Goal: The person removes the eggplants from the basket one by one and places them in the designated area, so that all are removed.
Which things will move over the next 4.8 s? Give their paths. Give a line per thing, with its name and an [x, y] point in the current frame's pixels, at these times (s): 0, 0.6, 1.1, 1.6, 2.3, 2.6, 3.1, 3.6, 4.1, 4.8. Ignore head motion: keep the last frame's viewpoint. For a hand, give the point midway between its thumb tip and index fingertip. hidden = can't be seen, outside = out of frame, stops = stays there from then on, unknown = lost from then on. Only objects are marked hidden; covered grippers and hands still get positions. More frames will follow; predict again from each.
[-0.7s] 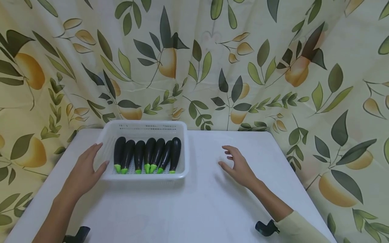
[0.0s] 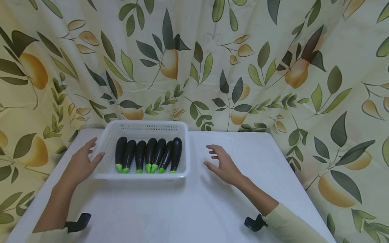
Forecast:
dark purple eggplant with green stem: [176, 154] [176, 154] [176, 154] [176, 154] [176, 154] [176, 154] [176, 154] [176, 154] [176, 154] [155, 154]
right hand: [212, 154] [200, 149] [194, 147] [185, 145] [179, 146] [180, 146] [180, 145] [178, 145] [177, 145] [171, 147]

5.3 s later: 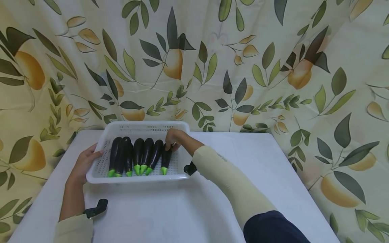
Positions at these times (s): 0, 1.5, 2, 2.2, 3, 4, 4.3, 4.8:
dark purple eggplant with green stem: [156, 156] [156, 156] [156, 156] [156, 156] [156, 156] [144, 145] stops
dark purple eggplant with green stem: [166, 157] [159, 155] [152, 156] [148, 157] [148, 157] [153, 159] stops
right hand: [173, 147] [166, 144] [160, 145] [156, 145] stops

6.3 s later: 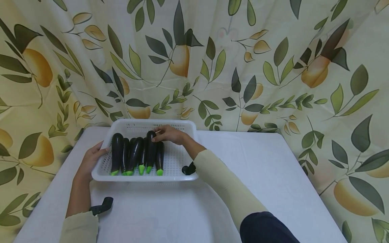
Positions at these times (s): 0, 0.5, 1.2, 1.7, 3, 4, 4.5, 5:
dark purple eggplant with green stem: [151, 150] [152, 145] [160, 143] [163, 141] [176, 136] [199, 134] [207, 141] [208, 148]
right hand: [159, 136] [161, 132] [164, 128] [167, 127] [183, 123] [207, 121] [213, 129] [217, 137]

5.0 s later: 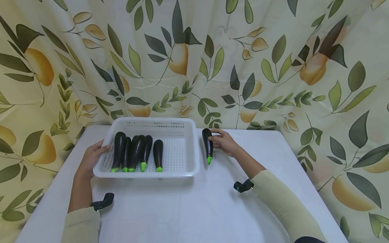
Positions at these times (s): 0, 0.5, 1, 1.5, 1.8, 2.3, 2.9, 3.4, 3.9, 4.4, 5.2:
right hand: [217, 134] [216, 138] [215, 139] [215, 139] [216, 138] [216, 138] [218, 132] [218, 125] [204, 120] [187, 120] [176, 125]

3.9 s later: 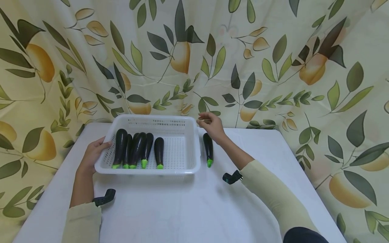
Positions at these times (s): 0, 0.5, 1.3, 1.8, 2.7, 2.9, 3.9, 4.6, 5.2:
right hand: [205, 118] [188, 118] [177, 123] [177, 126] [168, 132] [168, 135] [168, 141] [164, 140] [164, 136]

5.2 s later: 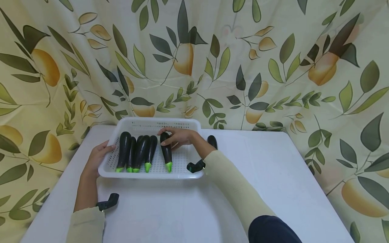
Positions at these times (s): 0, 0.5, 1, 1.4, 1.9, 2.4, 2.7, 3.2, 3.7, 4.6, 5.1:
dark purple eggplant with green stem: [167, 150] [168, 149] [169, 146] [173, 142] [176, 139] [186, 133] [190, 133] [198, 136] [206, 139] [219, 141] [222, 146]
right hand: [168, 139] [171, 138] [172, 135] [177, 130] [182, 125] [193, 120] [197, 121] [206, 123] [213, 127] [227, 130] [230, 134]

